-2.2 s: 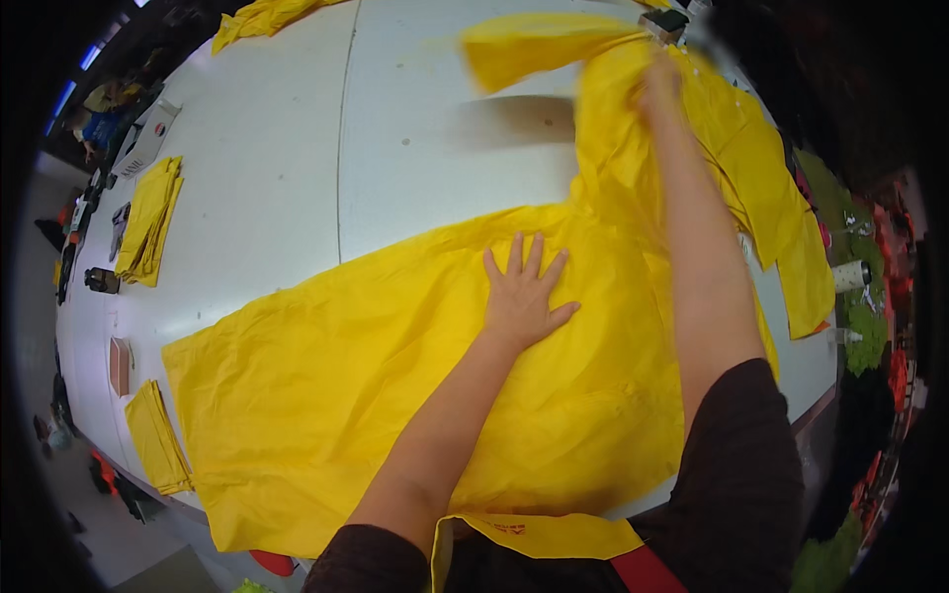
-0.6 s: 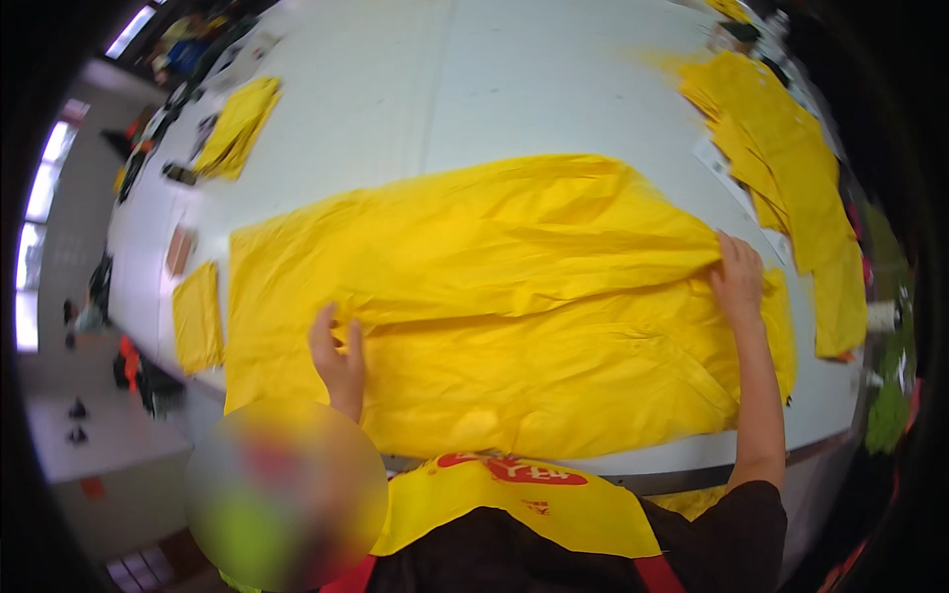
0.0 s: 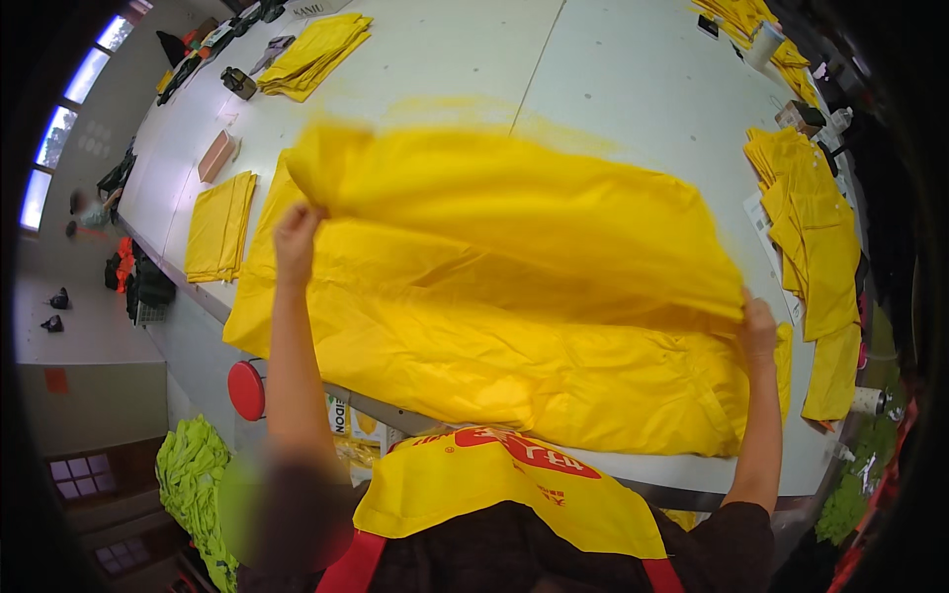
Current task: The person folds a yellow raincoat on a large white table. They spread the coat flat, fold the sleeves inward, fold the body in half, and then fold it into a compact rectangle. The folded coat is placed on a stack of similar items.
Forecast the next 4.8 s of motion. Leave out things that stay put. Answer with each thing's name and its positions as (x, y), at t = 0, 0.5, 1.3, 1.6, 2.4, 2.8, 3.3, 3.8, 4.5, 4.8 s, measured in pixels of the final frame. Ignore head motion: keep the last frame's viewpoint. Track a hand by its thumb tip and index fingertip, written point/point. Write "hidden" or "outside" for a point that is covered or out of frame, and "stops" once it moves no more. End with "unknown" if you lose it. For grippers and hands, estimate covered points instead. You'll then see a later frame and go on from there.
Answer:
yellow raincoat: (512, 296) (504, 292) (482, 280) (469, 279) (432, 331) (440, 296) (446, 297) (427, 292) (442, 303) (481, 299)
left hand: (323, 212)/(327, 212) (354, 215)/(356, 208) (369, 165)/(380, 137) (339, 171)/(345, 161) (334, 347)/(329, 328) (282, 317)/(283, 312) (273, 268)/(275, 276) (273, 278)/(282, 261) (420, 344)/(428, 333) (343, 361)/(332, 342)
right hand: (750, 311)/(744, 285) (633, 282)/(644, 239) (673, 210)/(671, 192) (708, 224)/(706, 211) (610, 410)/(602, 381) (669, 380)/(665, 356) (372, 260)/(387, 241) (317, 323)/(324, 305) (337, 293)/(338, 300) (375, 305)/(378, 293)

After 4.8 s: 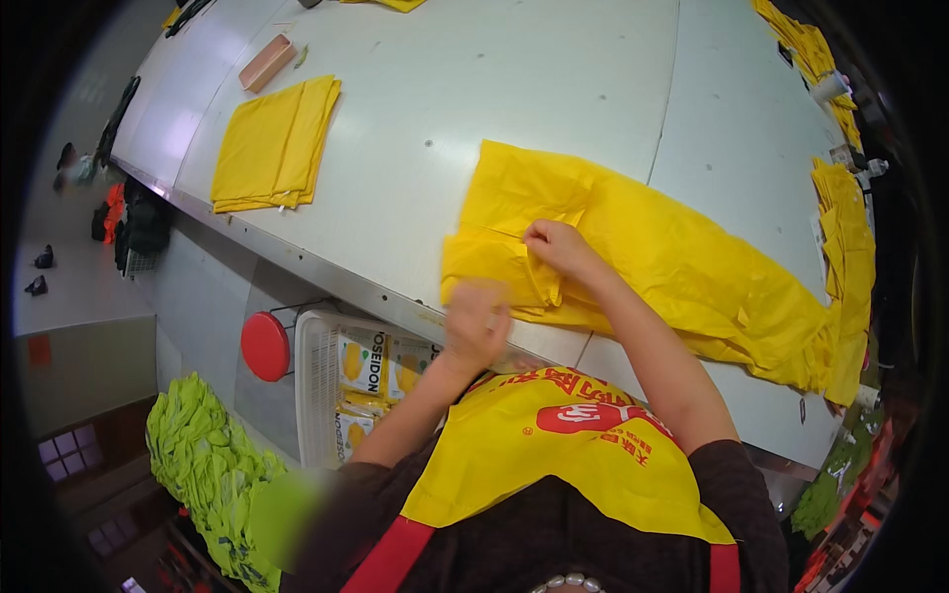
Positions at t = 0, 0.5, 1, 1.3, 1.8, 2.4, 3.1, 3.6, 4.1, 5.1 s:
yellow raincoat: (652, 259) (637, 253) (611, 277) (644, 245) (654, 258) (689, 278) (748, 278) (714, 293) (713, 295) (693, 301)
left hand: (506, 315)/(505, 291) (476, 303)/(476, 289) (471, 310)/(474, 302) (473, 309)/(476, 301) (485, 232)/(467, 225) (510, 248)/(499, 226) (618, 289)/(612, 249) (582, 271)/(565, 236) (607, 365)/(596, 347) (643, 258)/(631, 215)
right hand: (527, 251)/(522, 237) (501, 278)/(487, 270) (452, 209)/(435, 208) (546, 218)/(536, 214) (527, 260)/(529, 256) (472, 203)/(465, 210) (838, 312)/(828, 281) (788, 347)/(780, 324) (795, 337)/(801, 323) (737, 304)/(764, 287)

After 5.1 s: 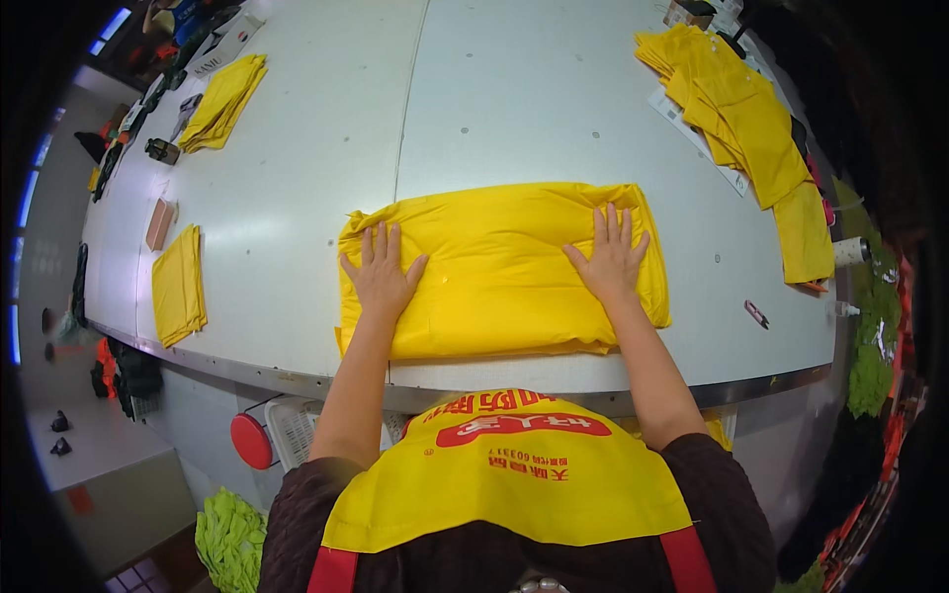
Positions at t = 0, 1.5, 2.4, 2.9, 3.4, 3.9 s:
yellow raincoat: (501, 270) (580, 267) (498, 275) (511, 293) (515, 301) (481, 324)
left hand: (421, 258)/(392, 228) (588, 276)/(574, 223) (490, 343)/(465, 321) (506, 366)/(512, 351) (511, 366)/(511, 355) (523, 361)/(531, 336)
right hand: (571, 245)/(603, 209) (575, 347)/(570, 353) (551, 326)/(532, 317) (525, 337)/(527, 321) (533, 246)/(534, 257) (519, 386)/(502, 308)

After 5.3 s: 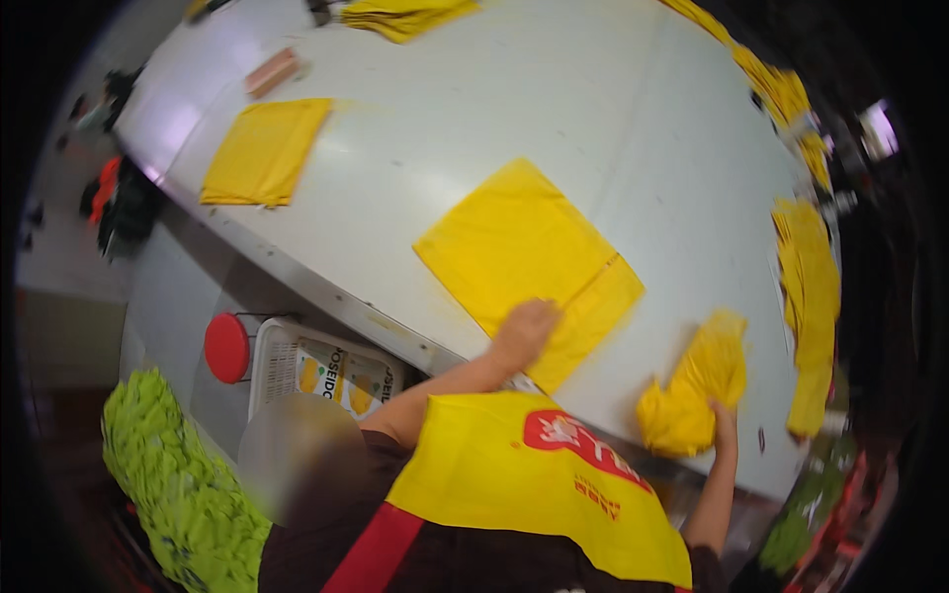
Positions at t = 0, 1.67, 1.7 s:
yellow raincoat: (697, 393) (609, 356) (609, 358)
yellow fabric pouch: (529, 267) (555, 239) (556, 240)
left hand: (546, 330)/(550, 317) (569, 315)/(564, 307) (575, 315)/(571, 307)
right hand: (711, 400)/(715, 382) (622, 366)/(623, 325) (618, 367)/(619, 325)

